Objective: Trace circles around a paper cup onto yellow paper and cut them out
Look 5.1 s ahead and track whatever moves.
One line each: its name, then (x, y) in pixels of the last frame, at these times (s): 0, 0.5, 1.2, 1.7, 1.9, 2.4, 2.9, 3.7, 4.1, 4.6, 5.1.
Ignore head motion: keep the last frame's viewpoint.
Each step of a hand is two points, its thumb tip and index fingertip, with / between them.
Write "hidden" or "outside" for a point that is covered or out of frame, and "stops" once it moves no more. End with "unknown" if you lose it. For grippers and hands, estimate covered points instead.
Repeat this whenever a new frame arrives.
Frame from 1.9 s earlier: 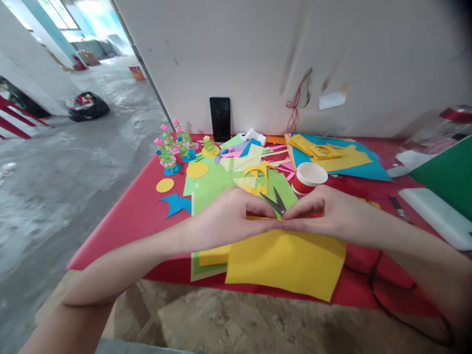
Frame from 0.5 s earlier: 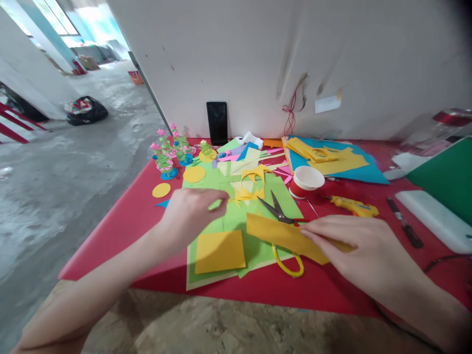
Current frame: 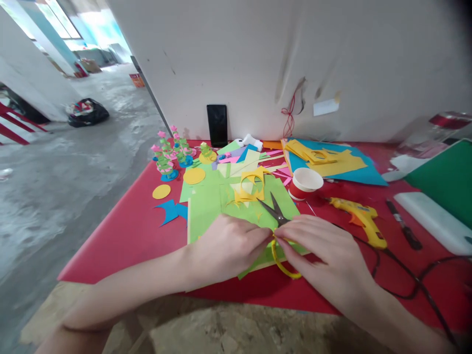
yellow paper sheet: (274, 236) (250, 223) (270, 230) (265, 238) (267, 235) (269, 237) (261, 237) (262, 233) (288, 210) (291, 250) (293, 274)
left hand: (267, 238)/(265, 240) (229, 221)/(231, 224) (239, 232)/(243, 236) (246, 233)/(251, 233) (240, 234)/(246, 237) (239, 236)/(251, 236) (251, 230)/(257, 229) (244, 221)/(249, 224) (228, 198)/(254, 185) (254, 226)/(264, 224) (274, 245)/(281, 225)
right hand: (286, 234)/(280, 238) (337, 216)/(332, 216) (314, 224)/(307, 226) (292, 228)/(283, 226) (306, 224)/(299, 233) (296, 234)/(290, 215) (281, 235)/(276, 245) (289, 233)/(281, 247) (319, 198)/(319, 195) (308, 217)/(309, 215) (315, 230)/(309, 245)

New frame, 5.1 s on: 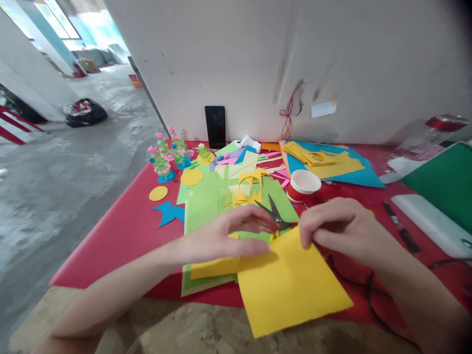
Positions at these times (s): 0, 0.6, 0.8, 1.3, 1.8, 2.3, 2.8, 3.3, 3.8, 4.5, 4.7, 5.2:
yellow paper sheet: (289, 280) (269, 240) (266, 236) (267, 235) (278, 238) (256, 282) (249, 321) (239, 316) (259, 265) (256, 253) (261, 255) (254, 264)
left hand: (270, 251)/(278, 230) (280, 233)/(272, 225) (277, 236)/(268, 231) (276, 237)/(268, 231) (270, 227)/(272, 229) (258, 245)/(251, 256) (265, 288)/(255, 291) (255, 280)/(244, 283) (222, 225)/(235, 206) (222, 230)/(227, 233) (219, 219)/(228, 213) (245, 257)/(253, 260)
right hand: (312, 235)/(306, 250) (306, 235)/(309, 224) (303, 232)/(309, 235) (300, 236)/(300, 228) (314, 216)/(319, 212) (291, 251)/(281, 235) (262, 280)/(277, 301) (263, 267)/(264, 285) (291, 250)/(290, 263) (289, 263)/(282, 268) (295, 257)/(287, 262) (272, 253)/(265, 258)

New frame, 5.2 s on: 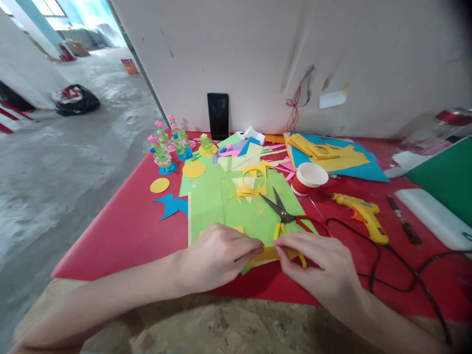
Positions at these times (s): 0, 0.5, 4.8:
yellow paper sheet: (265, 256) (256, 236) (230, 200)
left hand: (256, 249)/(264, 252) (248, 224)/(252, 230) unknown
right hand: (283, 246)/(277, 250) (342, 219)/(336, 221) unknown

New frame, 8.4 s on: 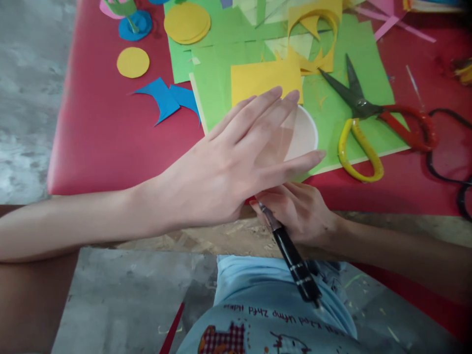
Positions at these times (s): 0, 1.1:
left hand: (270, 183)/(317, 155) (265, 187)/(302, 153)

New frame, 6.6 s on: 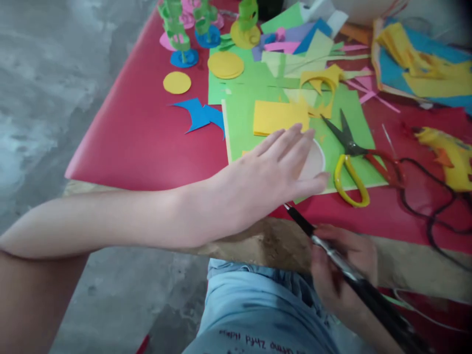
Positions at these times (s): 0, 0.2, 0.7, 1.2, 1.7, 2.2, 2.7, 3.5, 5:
yellow paper sheet: (280, 117) (280, 117) (280, 117) (280, 117) (280, 117) (280, 117) (280, 117) (280, 117) (291, 159)
folded yellow paper: (246, 154) (246, 154) (246, 154) (246, 154) (246, 154) (300, 190) (305, 190) (424, 50) (411, 60)
red and white paper cup: (310, 162) (312, 163) (311, 162) (312, 162) (309, 162) (311, 159) (288, 174) (312, 204) (311, 132)
black and silver pen: (358, 283) (325, 281) (275, 245) (277, 247) (355, 290) (318, 172) (312, 147) (347, 98) (328, 150)
left hand: (279, 178)/(320, 180) (276, 173)/(331, 175) (287, 188)/(332, 180) (291, 188)/(331, 181) (283, 188)/(332, 179) (288, 179)/(337, 174) (278, 192)/(321, 160) (294, 219)/(359, 192) (299, 154)/(341, 123)
right hand: (308, 245)/(309, 237) (288, 237)/(287, 246) (263, 214)/(257, 214) (272, 216)/(263, 223) (315, 236)/(314, 229) (311, 180)/(302, 155) (293, 144)/(289, 146) (325, 102)/(324, 95) (307, 169)/(310, 153)

